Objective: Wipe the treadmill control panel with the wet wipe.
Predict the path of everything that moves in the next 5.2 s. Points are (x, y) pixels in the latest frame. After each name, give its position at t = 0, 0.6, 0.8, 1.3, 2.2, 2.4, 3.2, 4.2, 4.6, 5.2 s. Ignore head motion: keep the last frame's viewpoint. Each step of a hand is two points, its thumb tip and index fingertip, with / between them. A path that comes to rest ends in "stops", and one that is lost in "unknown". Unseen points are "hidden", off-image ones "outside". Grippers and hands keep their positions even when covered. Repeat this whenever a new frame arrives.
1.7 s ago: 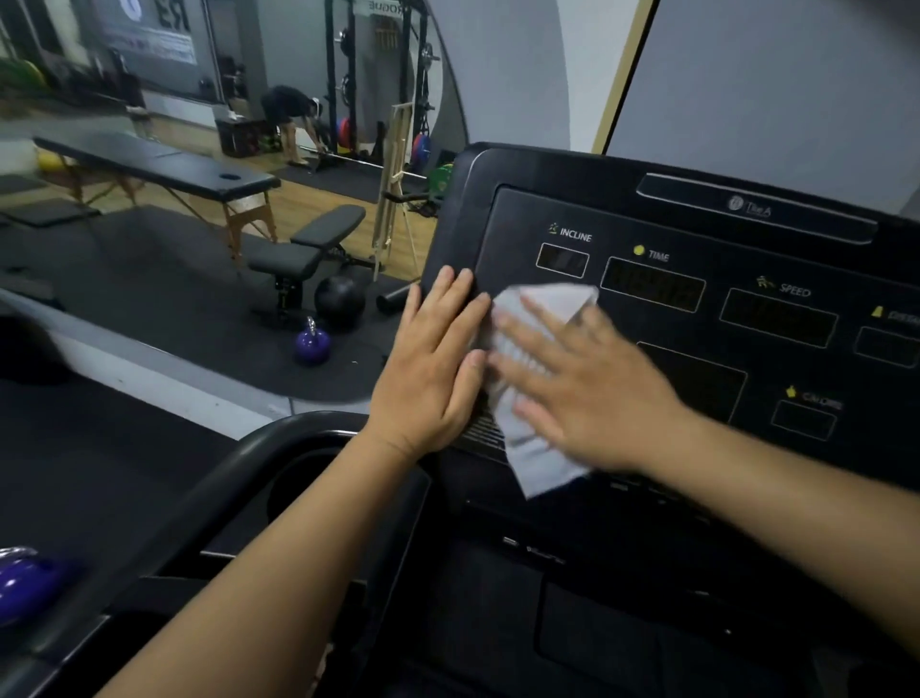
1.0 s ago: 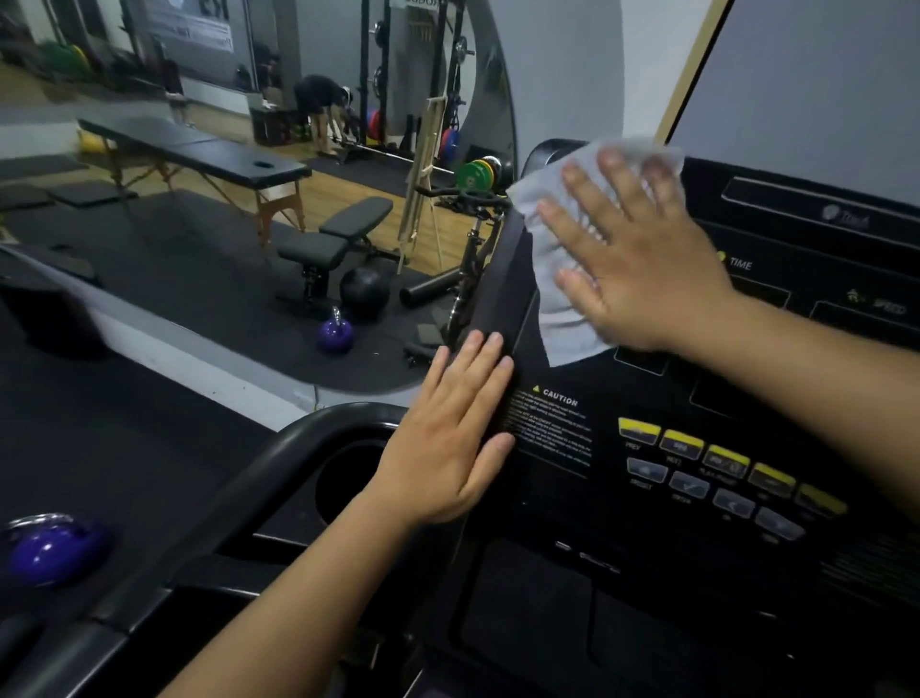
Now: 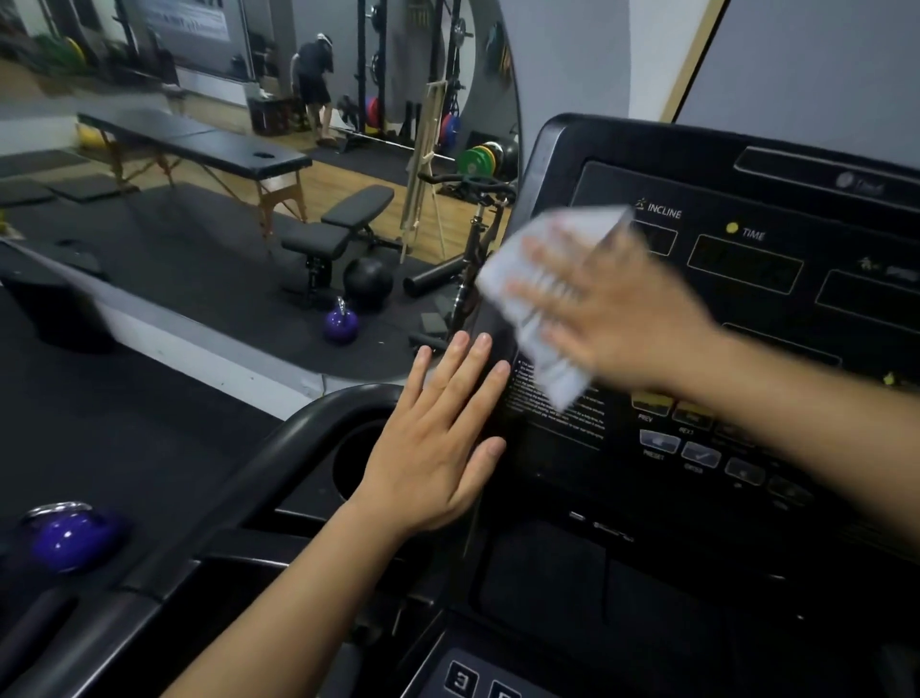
white wet wipe: (555, 299) (619, 251) (624, 228) (672, 199) (639, 306) (660, 227) (568, 388) (599, 370) (705, 206) (567, 403)
left hand: (498, 426)/(496, 358) (550, 416)/(554, 347) (561, 417)/(562, 355) (556, 415)/(558, 355) (540, 382)/(525, 313) (541, 385)/(522, 316) (493, 394)/(490, 347) (564, 440)/(567, 385) (553, 424)/(537, 360) (507, 440)/(501, 389)
right hand: (545, 318)/(521, 274) (594, 290)/(570, 244) (586, 275)/(569, 216) (613, 234)/(606, 161) (625, 334)/(593, 287) (603, 270)/(588, 205) (551, 428)/(515, 393) (569, 424)/(542, 383) (649, 232)/(633, 172) (559, 448)/(523, 418)

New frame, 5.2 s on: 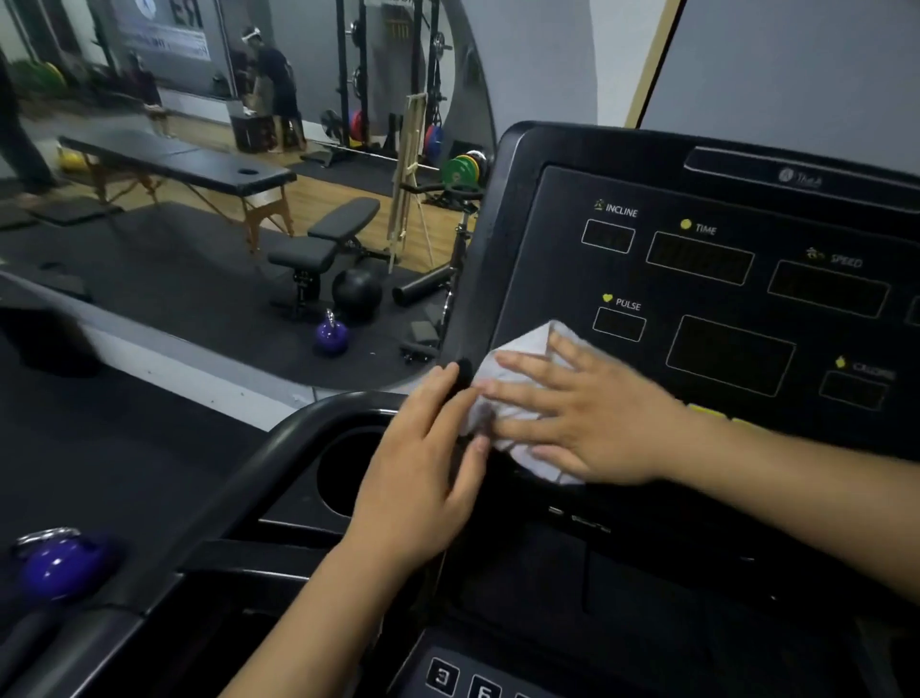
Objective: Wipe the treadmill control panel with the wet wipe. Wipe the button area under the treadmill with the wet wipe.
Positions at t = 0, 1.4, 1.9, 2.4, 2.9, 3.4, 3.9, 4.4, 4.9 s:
white wet wipe: (540, 400) (776, 270) (853, 386) outside (859, 463) (835, 487) (725, 509) (821, 543) (628, 482)
left hand: (480, 437)/(474, 389) (532, 436)/(505, 367) (628, 461)/(630, 384) (752, 475)/(754, 395) (752, 476)/(757, 398) (784, 525)/(799, 485) (654, 558)/(676, 531) (782, 604)/(782, 606) (629, 521)/(600, 519)
right hand: (534, 444)/(499, 416) (718, 303)/(709, 235) (812, 415)/(787, 353) (913, 460)/(894, 394) (794, 504)/(774, 432) (808, 579)/(784, 552) (721, 570)/(714, 546) (850, 596)/(807, 562) (626, 517)/(611, 504)

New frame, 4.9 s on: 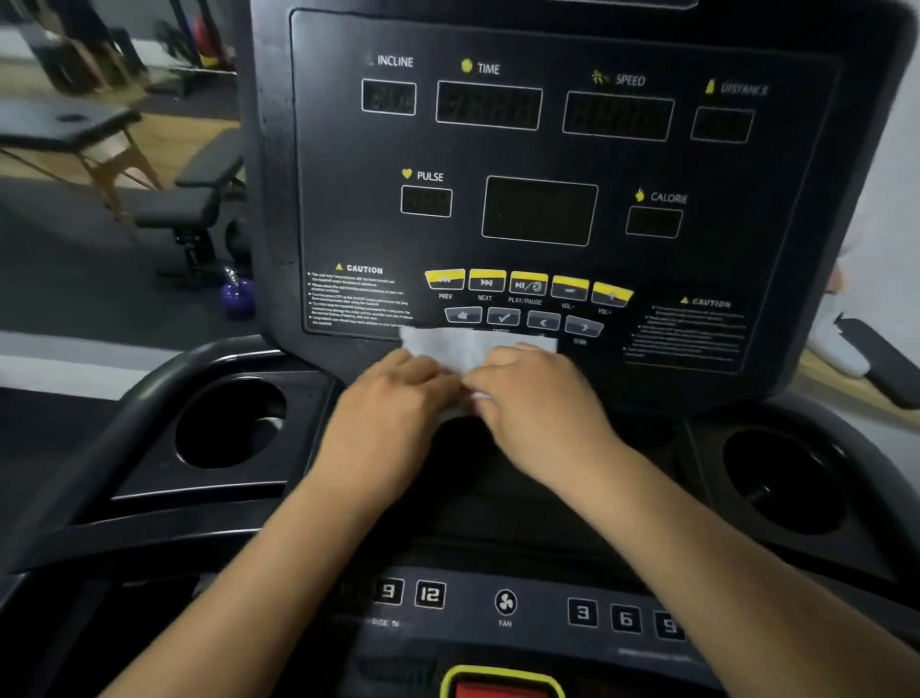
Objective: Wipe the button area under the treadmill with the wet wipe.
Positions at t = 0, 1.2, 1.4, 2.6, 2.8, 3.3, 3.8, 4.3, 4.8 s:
white wet wipe: (471, 363) (419, 359) (568, 374) (422, 510) (409, 459) (395, 457) (375, 468) (389, 447) (472, 494)
left hand: (468, 399)/(454, 404) (395, 395)/(396, 392) (542, 418)/(536, 419) (349, 442)/(343, 441) (416, 499)/(400, 482) (371, 511)/(384, 475) (347, 512)/(353, 489) (382, 504)/(377, 465) (491, 561)/(488, 482)
right hand: (473, 396)/(462, 388) (443, 406)/(430, 396) (581, 415)/(574, 407) (453, 465)/(445, 458) (407, 493)/(399, 493) (372, 521)/(374, 449) (336, 588)/(371, 472) (356, 551)/(376, 443) (460, 585)/(495, 513)

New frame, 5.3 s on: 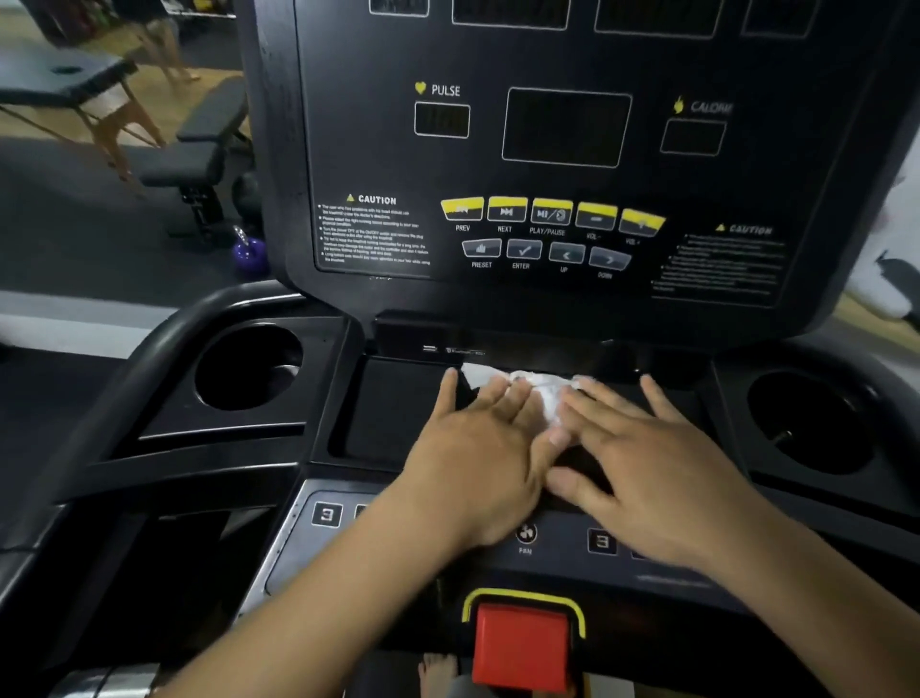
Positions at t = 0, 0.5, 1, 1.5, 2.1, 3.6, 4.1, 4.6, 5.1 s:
white wet wipe: (529, 400) (542, 405) (622, 410) (614, 413) (640, 410) (658, 406) (477, 463) (667, 497) (394, 475)
left hand: (565, 428)/(543, 383) (580, 463)/(564, 412) (682, 484)/(637, 404) (680, 510)/(658, 421) (636, 454)/(632, 410) (690, 507)/(682, 412) (490, 529)/(503, 484) (684, 603)/(667, 484) (386, 572)/(416, 472)
right hand: (554, 477)/(548, 396) (564, 504)/(553, 414) (670, 479)/(665, 443) (653, 469)/(610, 409) (664, 456)/(636, 398) (662, 475)/(675, 408) (450, 532)/(494, 483) (679, 618)/(673, 487) (337, 573)/(397, 453)

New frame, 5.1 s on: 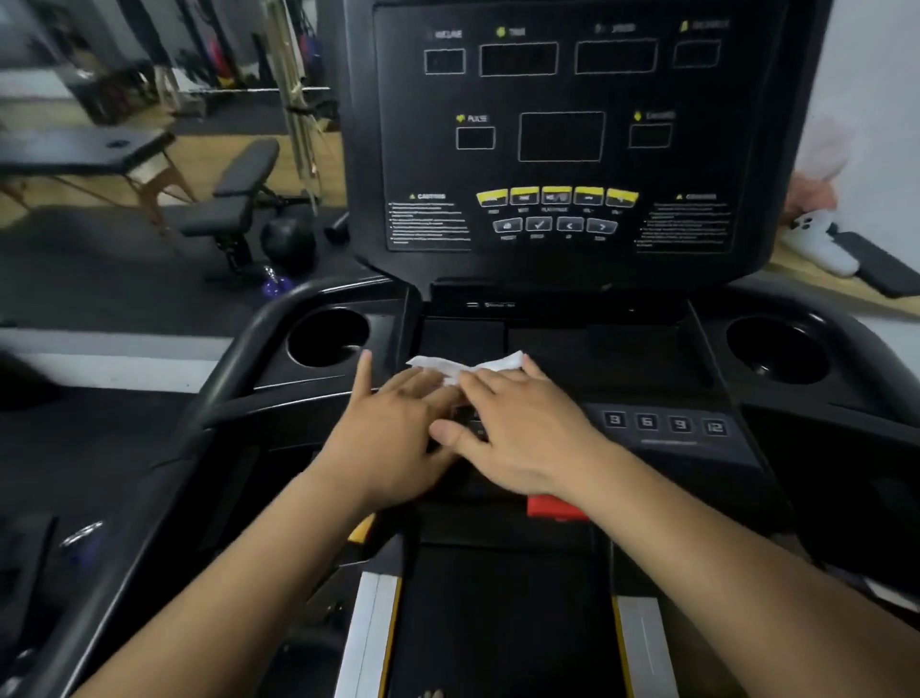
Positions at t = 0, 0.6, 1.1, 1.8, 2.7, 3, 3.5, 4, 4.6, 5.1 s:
white wet wipe: (460, 374) (666, 374) (468, 400) (390, 457) (408, 441) (408, 429) (424, 439) (407, 440) (420, 420) (411, 436)
left hand: (461, 432)/(472, 382) (687, 463)/(679, 392) (452, 492)/(462, 451) (354, 485)/(356, 492) (391, 510)/(389, 446) (385, 471)/(389, 402) (404, 514)/(402, 442) (395, 519)/(360, 422) (425, 485)/(400, 389) (404, 507)/(388, 420)
right hand: (432, 423)/(457, 370) (664, 431)/(666, 374) (417, 478)/(445, 410) (384, 553)/(392, 472) (409, 503)/(409, 437) (398, 486)/(416, 406) (393, 521)/(423, 435) (385, 518)/(391, 435) (431, 503)/(424, 395) (426, 548)/(419, 428)

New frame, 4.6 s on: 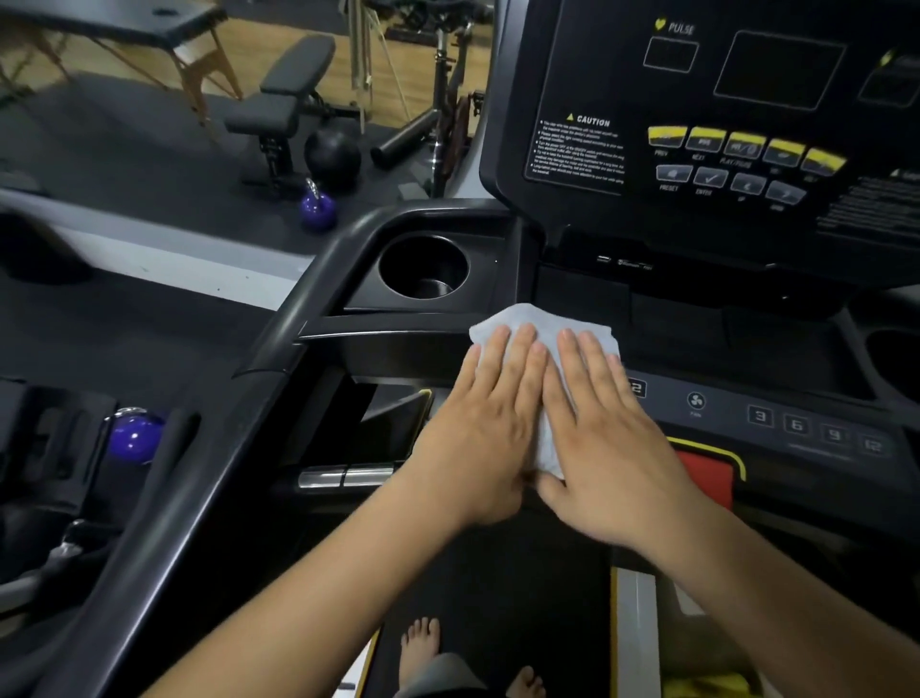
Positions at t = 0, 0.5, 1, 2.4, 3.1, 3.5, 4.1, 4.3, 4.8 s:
white wet wipe: (543, 377) (534, 392) (538, 404) (642, 381) (599, 390) (570, 380) (542, 356) (526, 396) (508, 375)
left hand: (538, 447)/(535, 340) (519, 466)/(522, 372) (513, 485)/(532, 401) (630, 465)/(642, 347) (580, 489)/(589, 378) (553, 480)/(558, 372) (547, 440)/(536, 324) (491, 535)/(486, 414) (509, 463)/(493, 358)
right hand: (537, 464)/(551, 350) (527, 509)/(539, 385) (540, 548)/(544, 414) (607, 463)/(661, 350) (571, 486)/(607, 380) (550, 491)/(579, 370) (532, 436)/(554, 320) (509, 514)/(517, 395) (506, 474)/(505, 363)

